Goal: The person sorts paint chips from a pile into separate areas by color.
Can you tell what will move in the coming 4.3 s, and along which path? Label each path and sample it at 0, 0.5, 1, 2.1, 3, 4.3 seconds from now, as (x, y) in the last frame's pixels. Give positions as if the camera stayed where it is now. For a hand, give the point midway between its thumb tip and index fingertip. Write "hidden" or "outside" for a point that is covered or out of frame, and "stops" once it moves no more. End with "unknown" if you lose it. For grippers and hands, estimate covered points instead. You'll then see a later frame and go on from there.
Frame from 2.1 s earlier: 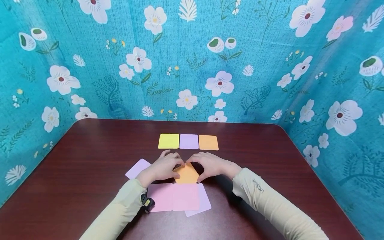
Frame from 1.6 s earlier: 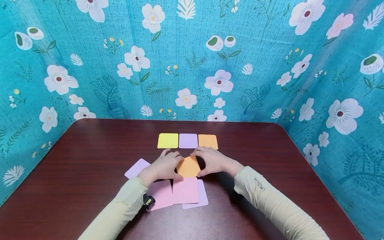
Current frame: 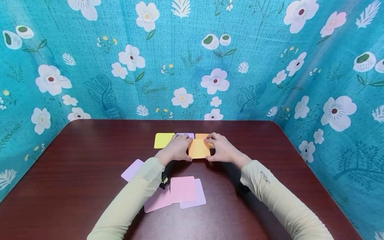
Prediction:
orange paint chip: (199, 149) (202, 145) (204, 142) stops
left hand: (196, 150) (199, 147) (201, 145) (203, 142) (203, 142) (191, 156)
right hand: (208, 150) (211, 147) (213, 145) (213, 143) (213, 142) (205, 158)

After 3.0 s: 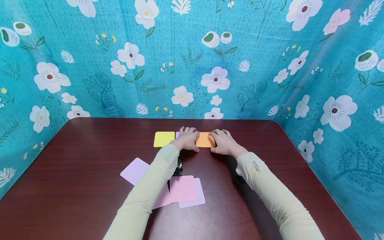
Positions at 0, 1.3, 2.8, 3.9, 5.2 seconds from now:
pink paint chip: (182, 189) (182, 189) (183, 189) (184, 187) (185, 158)
left hand: (203, 141) (190, 155) (180, 192) (180, 189) (183, 162)
right hand: (213, 142) (204, 158) (192, 188) (192, 187) (194, 161)

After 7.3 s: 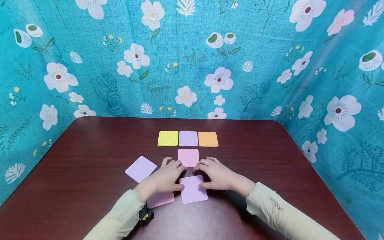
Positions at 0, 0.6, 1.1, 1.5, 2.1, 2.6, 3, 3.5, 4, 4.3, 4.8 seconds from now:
purple paint chip: (193, 189) (193, 189) (194, 191) (194, 194) (193, 189) (192, 171) (192, 160) (191, 149) (190, 142) (189, 138) (189, 137)
left hand: (188, 179) (191, 193) (192, 194) (191, 195) (190, 191) (188, 173) (188, 161) (189, 151) (188, 144) (186, 141) (186, 140)
right hand: (200, 179) (201, 188) (201, 189) (201, 192) (200, 188) (199, 172) (200, 160) (200, 150) (198, 143) (197, 140) (196, 140)

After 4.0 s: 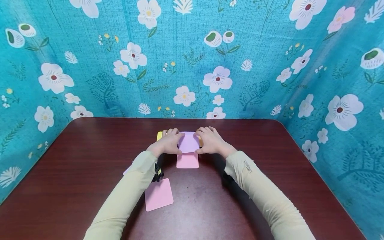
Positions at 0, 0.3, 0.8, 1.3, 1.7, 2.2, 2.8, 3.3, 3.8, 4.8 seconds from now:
left hand: (186, 144) (185, 141) (184, 140) (185, 141) (185, 141) (180, 145) (175, 153) (171, 162) (165, 181) (162, 197)
right hand: (197, 144) (196, 141) (195, 140) (195, 141) (195, 141) (195, 142) (190, 153) (183, 165) (177, 180) (171, 196)

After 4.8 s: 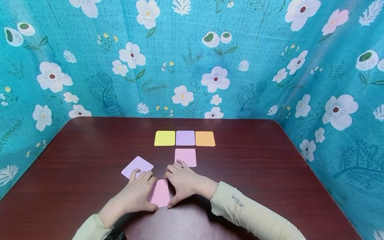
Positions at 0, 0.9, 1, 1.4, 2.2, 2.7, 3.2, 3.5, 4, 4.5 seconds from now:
pink paint chip: (158, 193) (161, 189) (164, 186) (174, 179) (185, 159) stops
left hand: (160, 195) (161, 192) (162, 190) (170, 181) (181, 163) (183, 159) (183, 160) (183, 160) (176, 160) (161, 160)
right hand: (169, 194) (173, 187) (176, 185) (186, 176) (195, 161) (196, 157) (195, 160) (195, 161) (190, 160) (175, 165)

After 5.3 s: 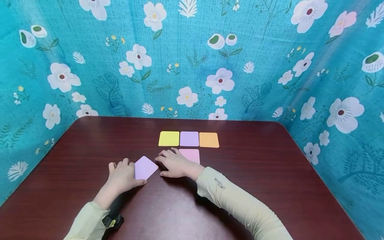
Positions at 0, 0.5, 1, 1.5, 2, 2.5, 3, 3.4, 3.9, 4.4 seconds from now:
purple paint chip: (143, 169) (149, 172) (151, 173) (151, 173) (159, 169) (170, 162) (181, 151) (187, 144) (190, 139) (190, 138)
left hand: (142, 177) (147, 175) (150, 176) (151, 175) (158, 172) (168, 164) (179, 153) (186, 144) (188, 138) (189, 140)
right hand: (161, 167) (157, 171) (157, 172) (159, 172) (166, 169) (178, 162) (189, 152) (195, 145) (198, 140) (198, 141)

